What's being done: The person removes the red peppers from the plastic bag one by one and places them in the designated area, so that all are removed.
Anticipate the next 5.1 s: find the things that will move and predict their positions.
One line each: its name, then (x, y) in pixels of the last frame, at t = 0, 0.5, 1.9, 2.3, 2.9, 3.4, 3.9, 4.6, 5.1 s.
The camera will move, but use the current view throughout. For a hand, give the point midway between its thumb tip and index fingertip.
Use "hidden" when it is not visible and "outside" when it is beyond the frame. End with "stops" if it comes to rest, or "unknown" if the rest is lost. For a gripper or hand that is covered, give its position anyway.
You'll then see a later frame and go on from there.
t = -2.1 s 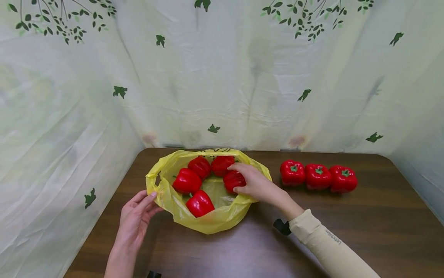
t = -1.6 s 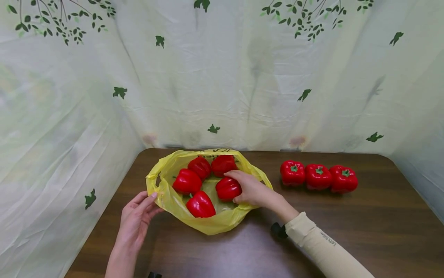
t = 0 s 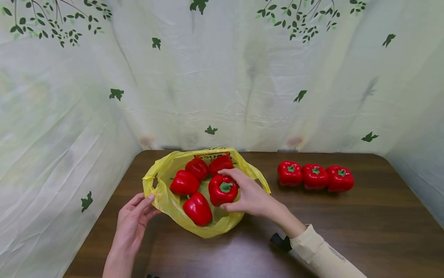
red bell pepper: (223, 190) (233, 191) (304, 178) (331, 175) (364, 170) (376, 174) (370, 179) (364, 180) (363, 182)
right hand: (214, 189) (227, 190) (296, 176) (322, 176) (357, 170) (369, 172) (362, 179) (357, 180) (363, 175)

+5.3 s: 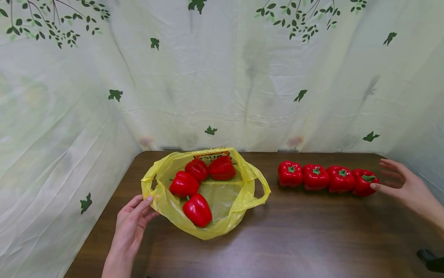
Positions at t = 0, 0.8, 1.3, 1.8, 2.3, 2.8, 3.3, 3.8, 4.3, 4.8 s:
red bell pepper: (198, 210) (198, 210) (198, 210) (198, 210) (198, 210) (198, 210) (198, 210) (196, 211) (196, 210) (198, 201)
right hand: (367, 170) (329, 175) (290, 183) (254, 197) (227, 201) (202, 200) (191, 200) (188, 204) (188, 202) (194, 196)

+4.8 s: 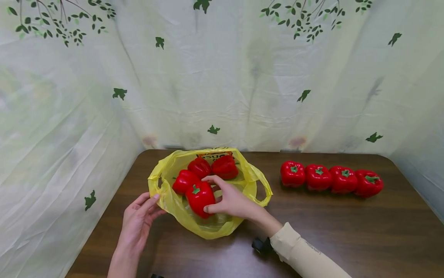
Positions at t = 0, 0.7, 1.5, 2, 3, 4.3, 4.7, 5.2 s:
red bell pepper: (201, 199) (216, 194) (255, 189) (281, 192) (297, 198) stops
right hand: (197, 194) (214, 193) (254, 190) (279, 191) (293, 197) (299, 193) (289, 191) (266, 187)

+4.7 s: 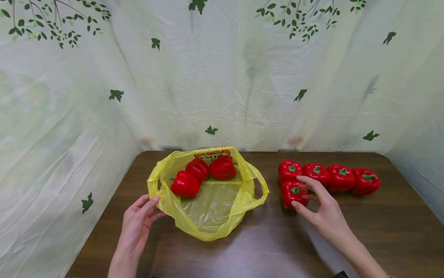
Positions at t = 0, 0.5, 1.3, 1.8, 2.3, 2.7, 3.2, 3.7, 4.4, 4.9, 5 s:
red bell pepper: (223, 168) (223, 168) (223, 168) (223, 168) (220, 170) (219, 177) (219, 179) (211, 185) (210, 192) stops
right hand: (287, 190) (264, 187) (223, 178) (217, 170) (218, 172) (217, 179) (216, 178) (209, 182) (203, 192) stops

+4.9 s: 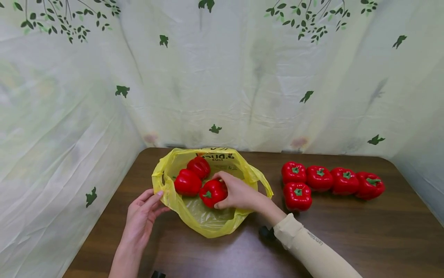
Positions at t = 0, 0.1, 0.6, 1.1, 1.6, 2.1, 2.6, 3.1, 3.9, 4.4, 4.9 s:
red bell pepper: (213, 193) (214, 193) (218, 192) (233, 187) (250, 190) (271, 201) (291, 214) (315, 227) (333, 214) (331, 204) (328, 200)
right hand: (207, 192) (207, 191) (213, 192) (227, 186) (245, 190) (268, 199) (288, 212) (312, 222) (331, 210) (327, 202) (325, 197)

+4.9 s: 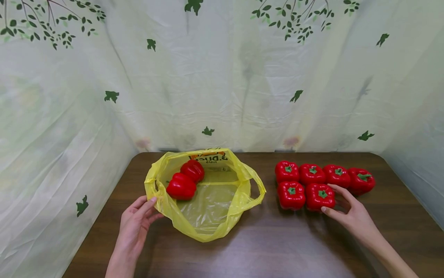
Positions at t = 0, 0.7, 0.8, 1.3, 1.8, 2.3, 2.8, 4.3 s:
right hand: (318, 195) (321, 195) (323, 195) (312, 191) (279, 192) (244, 193) (213, 186) (169, 183)

